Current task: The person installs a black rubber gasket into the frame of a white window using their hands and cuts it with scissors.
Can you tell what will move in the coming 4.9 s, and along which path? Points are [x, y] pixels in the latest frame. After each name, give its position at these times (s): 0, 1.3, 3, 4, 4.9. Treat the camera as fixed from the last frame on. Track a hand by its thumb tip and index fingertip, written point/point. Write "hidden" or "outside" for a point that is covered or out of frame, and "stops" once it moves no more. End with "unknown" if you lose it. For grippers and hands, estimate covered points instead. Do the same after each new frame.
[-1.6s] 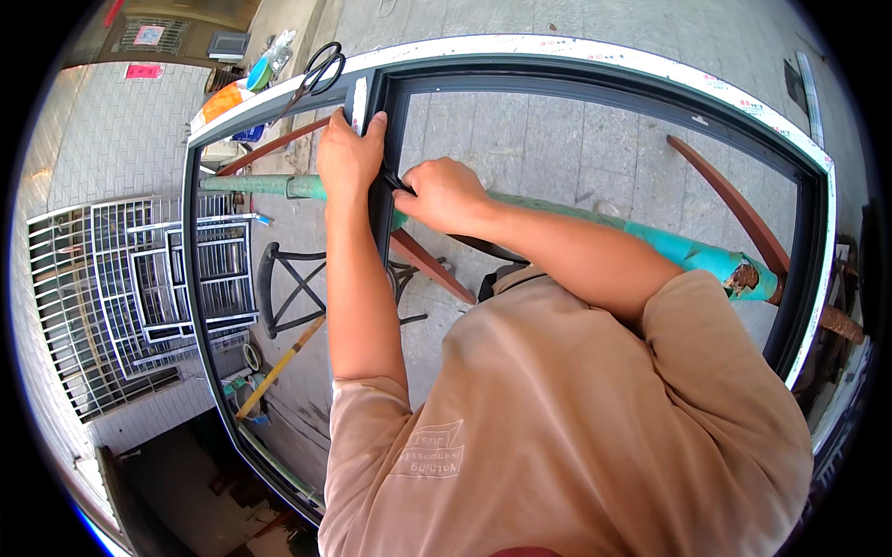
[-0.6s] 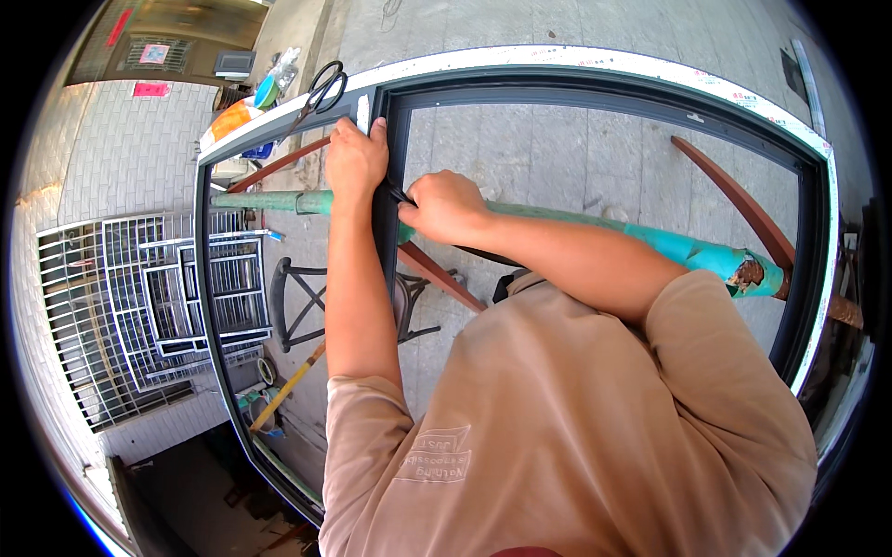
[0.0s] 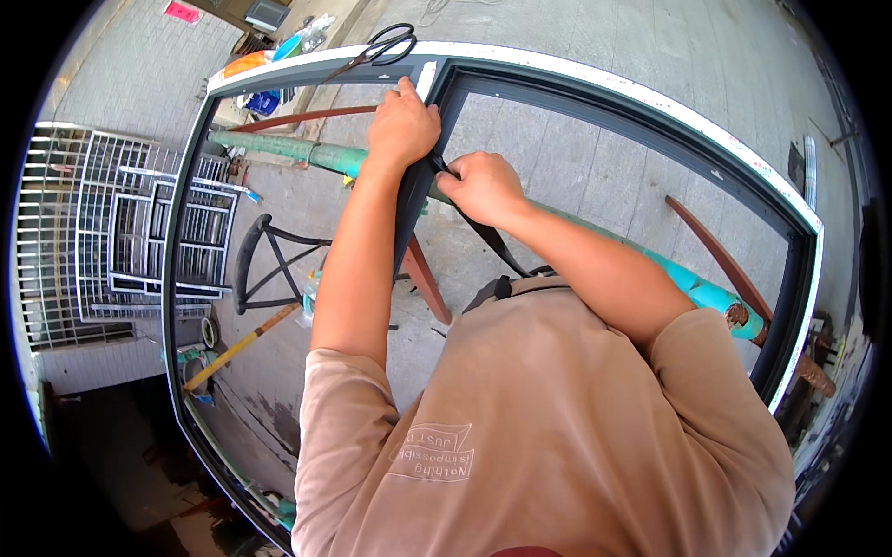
black rubber gasket strip: [440, 167] [463, 190] [461, 208] [450, 209] [453, 212]
left hand: [433, 109]/[399, 85] [447, 115]/[413, 74] [453, 129]/[419, 84] [435, 116]/[403, 71] [443, 120]/[407, 77]
right hand: [441, 182]/[459, 194] [480, 74]/[469, 33] [566, 195]/[575, 197] [549, 90]/[560, 54] [458, 254]/[472, 243]

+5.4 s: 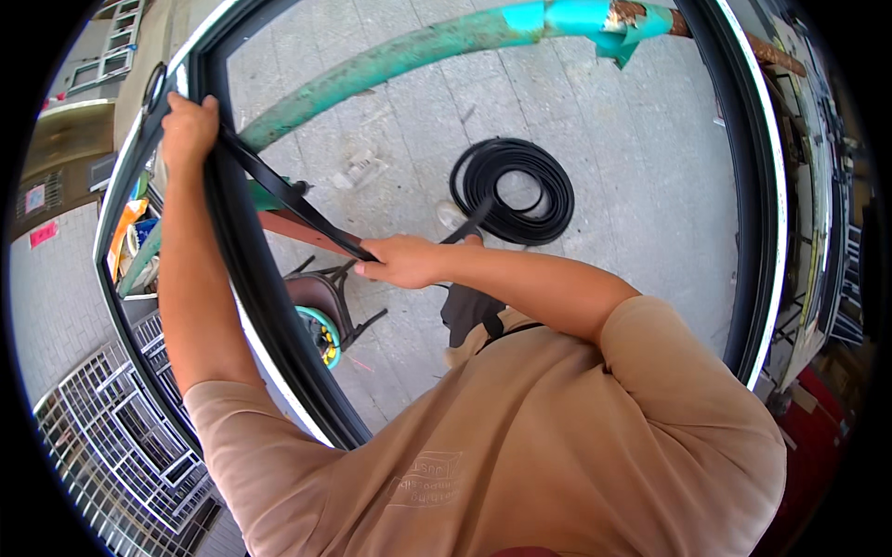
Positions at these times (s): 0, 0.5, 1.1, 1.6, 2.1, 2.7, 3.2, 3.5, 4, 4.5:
black rubber gasket strip: [304, 209] [282, 311] [294, 163] [290, 192] [296, 177] [279, 200] [253, 205] stops
left hand: [209, 96]/[172, 97] [216, 96]/[178, 99] [234, 91]/[188, 92] [297, 219]/[269, 217] [315, 182]/[321, 191] [280, 215]/[299, 207] [254, 222]/[248, 233] [247, 224]/[257, 235] stops
right hand: [354, 270]/[368, 269] [307, 372]/[321, 354] [271, 147]/[276, 169] [252, 180]/[261, 186] [248, 178]/[265, 157] [229, 160]/[250, 170] [226, 160]/[243, 164] [223, 126]/[212, 107] [224, 130]/[191, 136] [231, 151]/[193, 148]

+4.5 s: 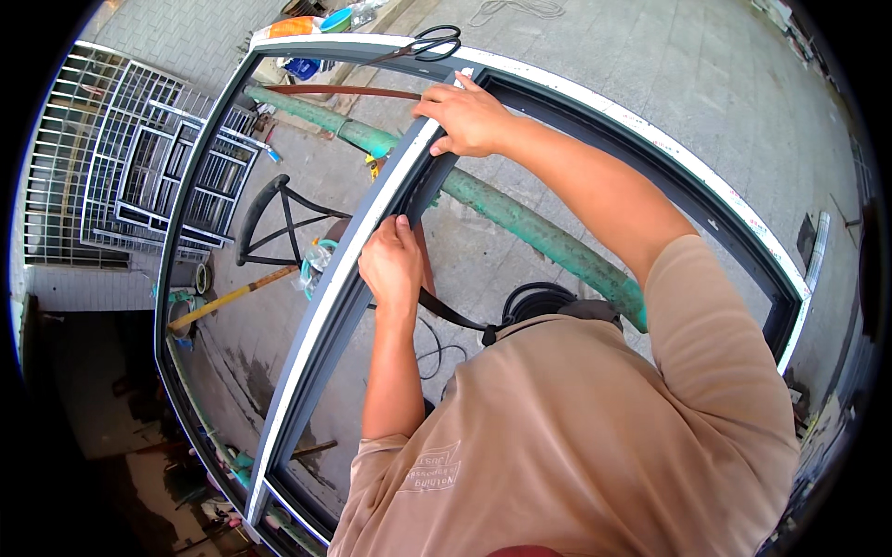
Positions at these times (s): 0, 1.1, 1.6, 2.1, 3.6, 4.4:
black rubber gasket strip: [411, 203] [412, 211] [409, 202] [407, 203] [411, 251] [385, 249]
left hand: [402, 219]/[400, 227] [401, 216]/[400, 226] [401, 217]/[398, 227] [399, 216]/[396, 226] [430, 269]/[402, 258] [379, 265]/[378, 262]
right hand: [436, 154]/[417, 116] [409, 208]/[379, 168] [446, 143]/[413, 116] [460, 144]/[415, 107] [408, 209]/[369, 189] [413, 218]/[370, 182]

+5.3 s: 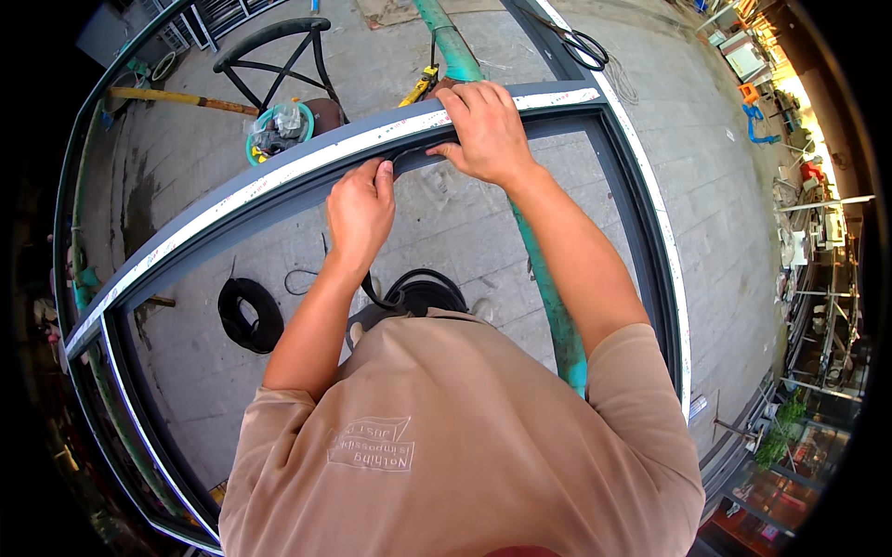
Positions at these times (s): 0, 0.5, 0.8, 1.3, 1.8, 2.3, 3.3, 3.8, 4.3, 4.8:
black rubber gasket strip: [401, 156] [399, 153] [400, 156] [370, 193] [354, 178] [348, 169] [363, 171] [364, 165] [377, 181] [375, 181]
black-handled scissors: [573, 42] [573, 42] [573, 42] [573, 42] [573, 42] [573, 42] [585, 45] [543, 18] [379, 69] [378, 77]
left hand: [388, 163]/[384, 166] [391, 161]/[383, 166] [391, 161]/[382, 170] [369, 218]/[354, 204] [335, 201]/[330, 198] [329, 186]/[322, 187] [349, 181]/[345, 183] [353, 181]/[350, 181] [375, 203]/[361, 188] [371, 203]/[356, 188]
right hand: [434, 147]/[440, 94] [417, 154]/[423, 99] [406, 157]/[408, 104] [404, 159]/[403, 105] [469, 139]/[465, 89] [457, 141]/[464, 89] [576, 58]/[597, 46] [537, 37]/[561, 16] [405, 96]/[416, 59] [396, 102]/[412, 69]

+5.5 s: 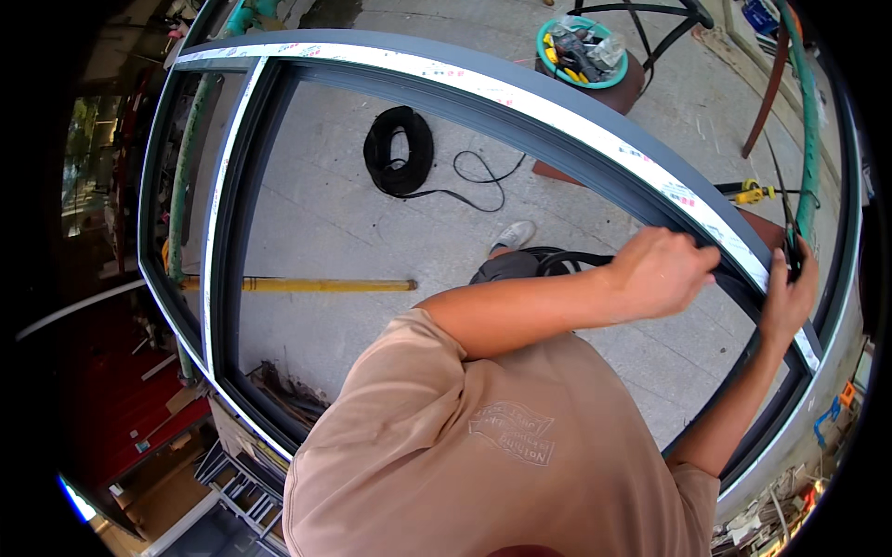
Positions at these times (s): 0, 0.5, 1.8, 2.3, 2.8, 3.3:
black rubber gasket strip: [728, 276] [728, 293] [704, 258] [589, 245] [627, 242] [582, 199]
black-handled scissors: [790, 234] [798, 269] [584, 490] [616, 293] [633, 315] [657, 292]
left hand: [705, 282]/[693, 270] [699, 309]/[694, 291] [701, 257]/[695, 240] [695, 269]/[693, 252] [616, 238]/[640, 211] [543, 212]/[552, 216]
right hand: [783, 251]/[799, 239] [790, 278]/[802, 264] [572, 483]/[577, 460] [583, 253]/[593, 254] [592, 255]/[608, 268] [607, 217]/[619, 231]

